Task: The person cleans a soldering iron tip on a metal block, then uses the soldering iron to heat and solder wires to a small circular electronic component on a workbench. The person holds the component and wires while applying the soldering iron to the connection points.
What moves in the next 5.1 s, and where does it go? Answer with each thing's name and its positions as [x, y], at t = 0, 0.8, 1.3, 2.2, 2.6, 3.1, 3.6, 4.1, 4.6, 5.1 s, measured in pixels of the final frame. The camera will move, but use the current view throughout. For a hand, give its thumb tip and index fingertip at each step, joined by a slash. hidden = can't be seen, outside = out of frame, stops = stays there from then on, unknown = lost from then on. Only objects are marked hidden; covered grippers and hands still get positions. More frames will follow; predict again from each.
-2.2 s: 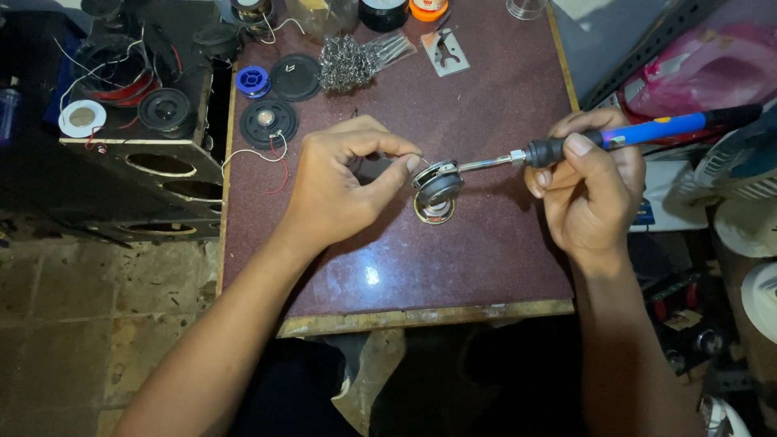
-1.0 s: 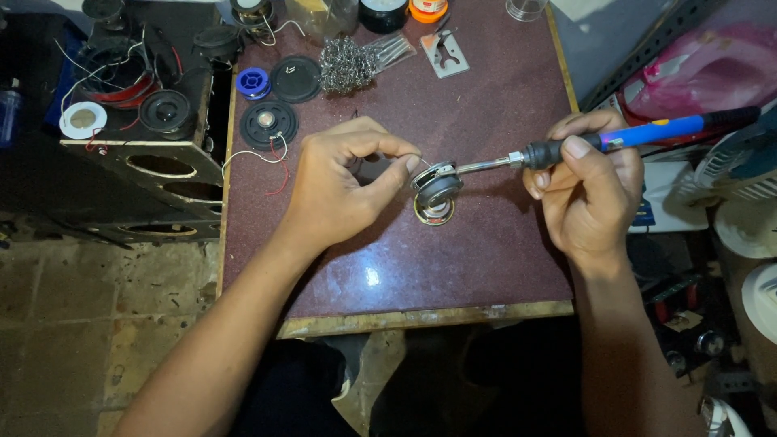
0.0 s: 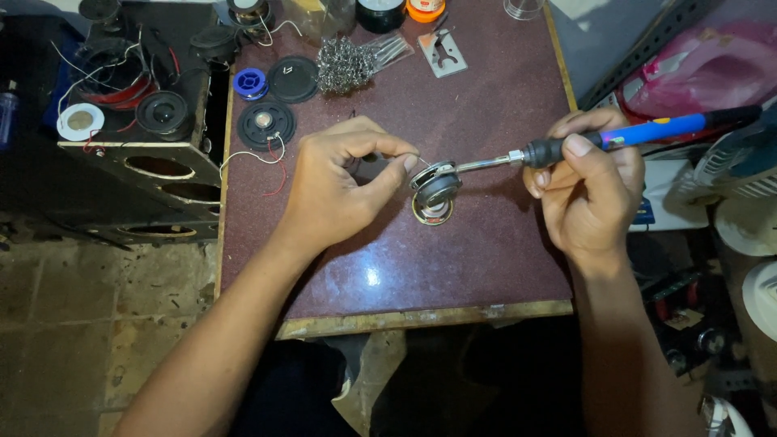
right hand: [570, 143]/[570, 140] [568, 141]/[568, 138] [568, 141]/[568, 140] [567, 140]/[567, 139] [567, 140]/[568, 138] [567, 138]/[565, 138] [588, 136]/[579, 136] [568, 141]/[568, 137] stops

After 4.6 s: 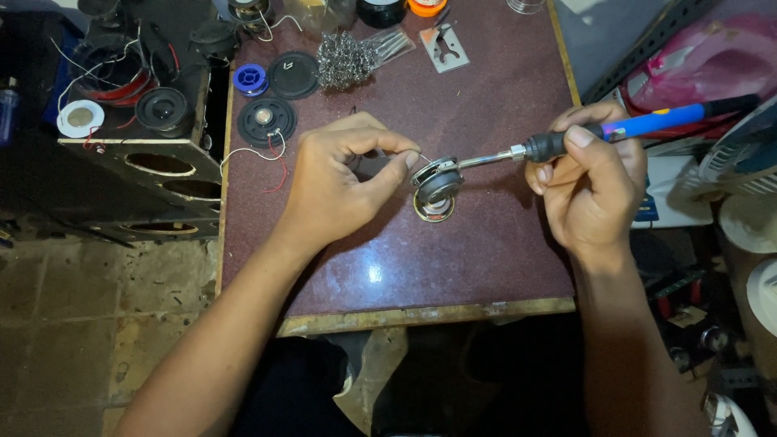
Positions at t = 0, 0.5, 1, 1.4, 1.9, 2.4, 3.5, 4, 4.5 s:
blue-handled soldering iron: [605, 132] [604, 133] [609, 133] [606, 134] [616, 96] [557, 54] [556, 69] stops
right hand: [572, 134]/[572, 133] [574, 136]/[571, 133] [577, 135]/[575, 130] [577, 138]/[570, 133] [601, 93]/[577, 93] [529, 46]/[526, 68] [521, 64]/[523, 87] stops

